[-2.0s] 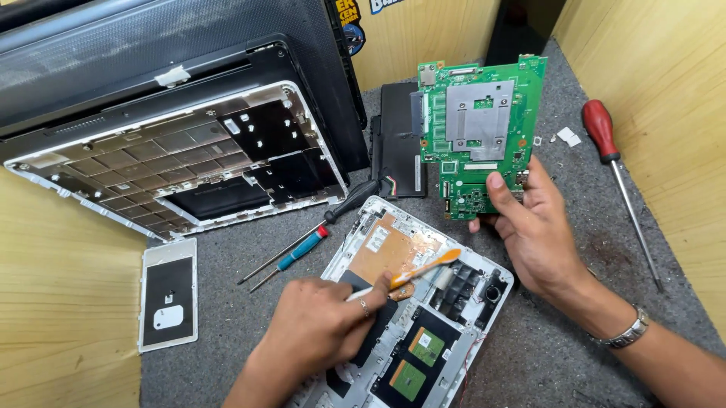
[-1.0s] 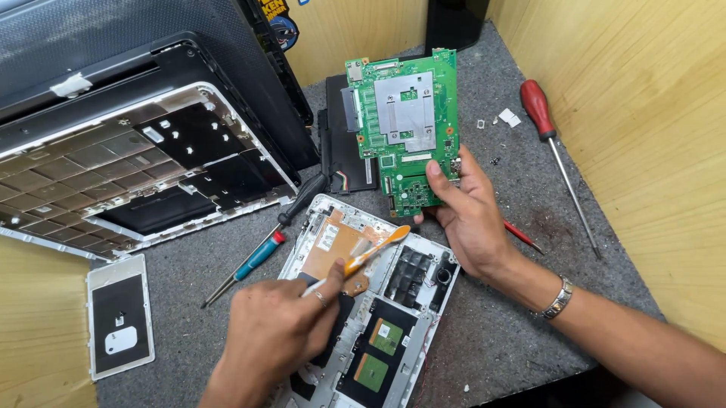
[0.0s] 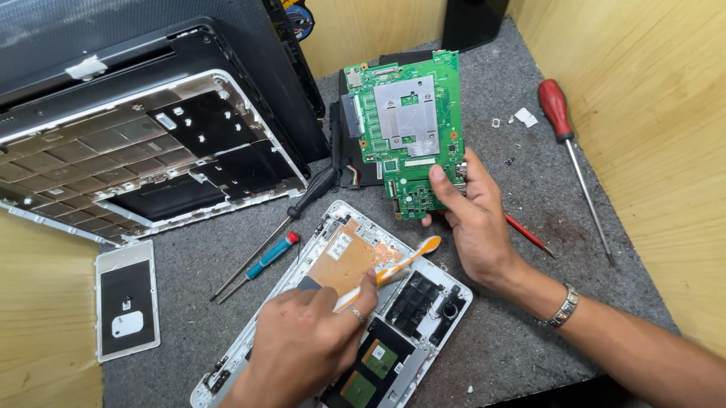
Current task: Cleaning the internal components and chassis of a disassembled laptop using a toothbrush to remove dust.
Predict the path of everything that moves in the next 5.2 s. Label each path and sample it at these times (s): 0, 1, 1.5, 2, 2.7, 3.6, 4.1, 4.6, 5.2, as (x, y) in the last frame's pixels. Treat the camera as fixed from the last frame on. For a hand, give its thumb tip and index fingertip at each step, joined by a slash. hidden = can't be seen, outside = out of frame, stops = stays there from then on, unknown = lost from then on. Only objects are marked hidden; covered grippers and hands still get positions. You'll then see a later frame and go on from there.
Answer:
orange and white toothbrush: (389, 273) (400, 277) (363, 254) (365, 277) (380, 268) (388, 283) (389, 281) (397, 271) (402, 272)
left hand: (360, 309)/(374, 279) (371, 317)/(384, 281) (337, 289)/(346, 260) (329, 303)/(345, 284) (355, 299)/(364, 271) (360, 312)/(370, 291) (365, 307)/(373, 290) (375, 303)/(381, 277) (356, 307)/(388, 273)

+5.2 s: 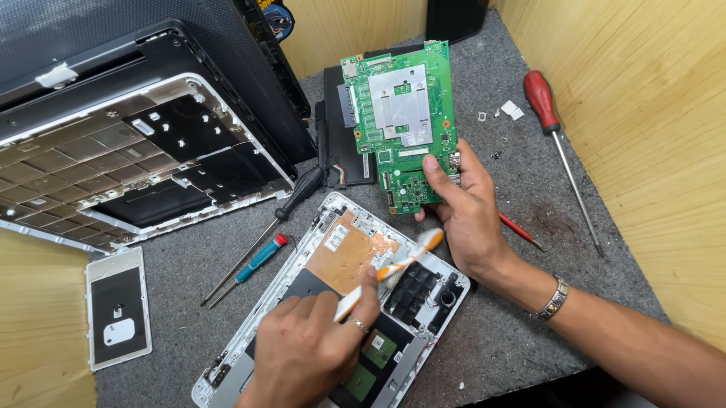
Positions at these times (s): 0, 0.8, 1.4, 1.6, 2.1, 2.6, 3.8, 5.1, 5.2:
green laptop motherboard: (402, 122) (408, 120) (427, 110) (420, 110) (422, 114) (421, 117) (419, 116) (428, 115) (426, 112)
orange and white toothbrush: (389, 271) (399, 289) (396, 290) (397, 304) (422, 278) (421, 303) (410, 302) (410, 294) (401, 316)
left hand: (344, 307)/(375, 272) (374, 334)/(381, 291) (379, 325)/(374, 302) (383, 347)/(374, 314) (414, 340)/(404, 292) (425, 360)/(403, 327) (399, 351)/(386, 322) (398, 351)/(390, 306) (381, 383)/(379, 327)
right hand: (426, 160)/(421, 142) (431, 155)/(428, 136) (445, 143)/(439, 125) (441, 143)/(439, 122) (442, 146)/(439, 121) (442, 148)/(435, 131) (443, 148)/(465, 122) (446, 144)/(442, 128) (447, 144)/(457, 114)

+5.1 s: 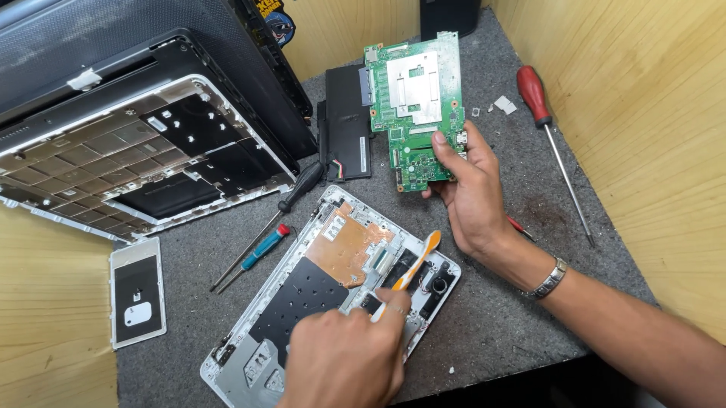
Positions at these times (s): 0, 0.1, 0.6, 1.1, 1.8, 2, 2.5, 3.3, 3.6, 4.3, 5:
green laptop motherboard: (417, 109) (417, 107) (411, 111) (400, 114) (397, 119) (397, 117) (394, 120) stops
orange and white toothbrush: (404, 281) (395, 302) (395, 291) (389, 284) (406, 257) (397, 277) (402, 280) (394, 290) (361, 272) (379, 286) (371, 268)
left hand: (391, 335)/(384, 293) (374, 365)/(373, 312) (380, 351)/(378, 305) (383, 334)/(374, 300) (392, 308)/(391, 272) (381, 337)/(378, 296) (383, 338)/(382, 299) (352, 331)/(375, 296) (341, 305)/(338, 281) (342, 311)/(359, 289) (348, 292)/(351, 274)
right hand: (434, 136)/(431, 122) (435, 136)/(449, 109) (431, 140)/(430, 117) (423, 146)/(453, 121) (419, 147)/(416, 131) (418, 148)/(417, 128) (416, 149)/(412, 136) (414, 151)/(407, 129) (416, 151)/(409, 134) (411, 151)/(407, 125) (414, 151)/(409, 137)

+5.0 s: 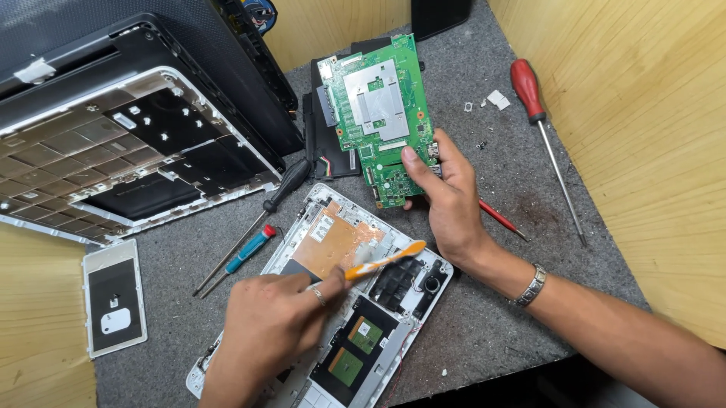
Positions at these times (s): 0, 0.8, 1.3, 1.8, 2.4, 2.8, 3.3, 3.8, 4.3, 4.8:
orange and white toothbrush: (361, 271) (362, 275) (371, 276) (373, 283) (381, 289) (381, 292) (369, 280) (370, 279) (385, 294) (379, 284)
left hand: (337, 296)/(340, 278) (336, 297)/(339, 281) (348, 297)/(350, 285) (349, 300)/(350, 292) (348, 304)/(360, 291) (355, 312)/(357, 303) (346, 302)/(344, 291) (342, 295)/(343, 287) (356, 310)/(360, 297) (348, 304)/(356, 290)

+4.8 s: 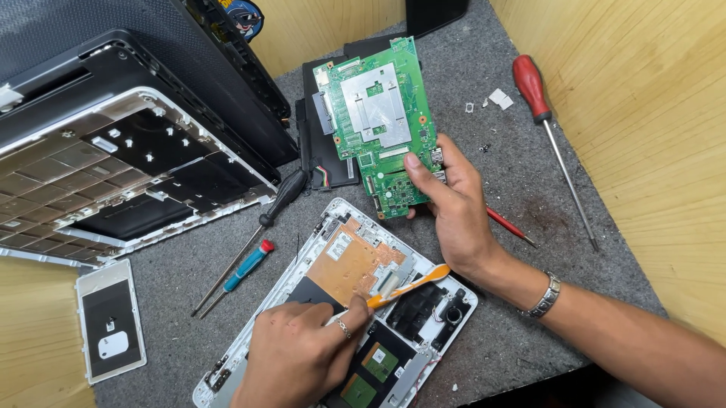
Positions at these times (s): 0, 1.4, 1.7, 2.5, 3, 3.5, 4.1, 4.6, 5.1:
orange and white toothbrush: (383, 298) (419, 346) (417, 330) (412, 320) (417, 328) (403, 313) (389, 303) (404, 315) (400, 310)
left hand: (353, 321)/(360, 306) (383, 354)/(399, 333) (386, 347)/(397, 328) (386, 338)/(386, 324) (394, 342)/(400, 326) (380, 326)/(378, 319) (369, 320)/(367, 305) (383, 330)/(378, 322) (377, 329)/(382, 307)
right hand: (406, 158)/(401, 144) (400, 152)/(393, 141) (402, 152)/(394, 143) (403, 152)/(420, 119) (402, 153)/(393, 148) (405, 152)/(408, 121) (404, 153)/(394, 131) (407, 154)/(427, 120) (403, 148)/(396, 141)

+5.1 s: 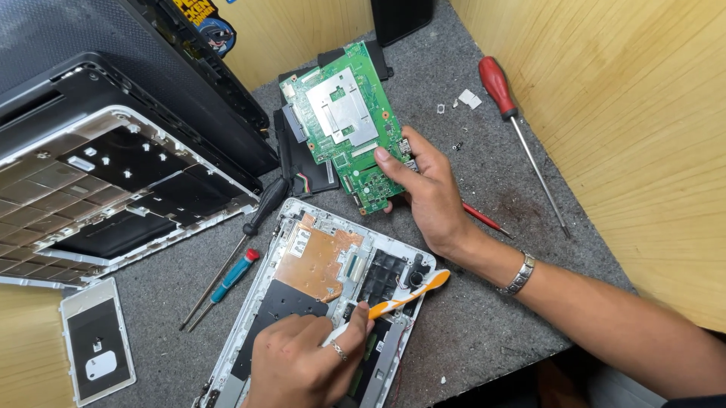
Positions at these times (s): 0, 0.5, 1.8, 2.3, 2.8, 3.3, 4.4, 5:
green laptop motherboard: (346, 126) (343, 130) (319, 159) (318, 163) (322, 160) (318, 168) (308, 188) (311, 188)
orange and white toothbrush: (385, 307) (381, 308) (377, 298) (394, 298) (375, 297) (362, 336) (385, 354) (389, 344)
white laptop chassis with copper sheet: (314, 321) (314, 321) (305, 328) (306, 326) (310, 325) (303, 331) stops
left hand: (364, 328)/(366, 306) (360, 326)/(359, 315) (356, 344)/(355, 321) (376, 340)/(372, 309) (356, 335)/(356, 316) (340, 371)/(346, 353) (365, 398)/(368, 367) (366, 394)/(367, 363)
right hand: (375, 151)/(369, 145) (373, 153)/(365, 136) (366, 176)/(370, 143) (359, 178)/(344, 159) (359, 175)/(342, 157) (355, 182)/(339, 166) (344, 207)/(335, 200) (346, 205)/(334, 189)

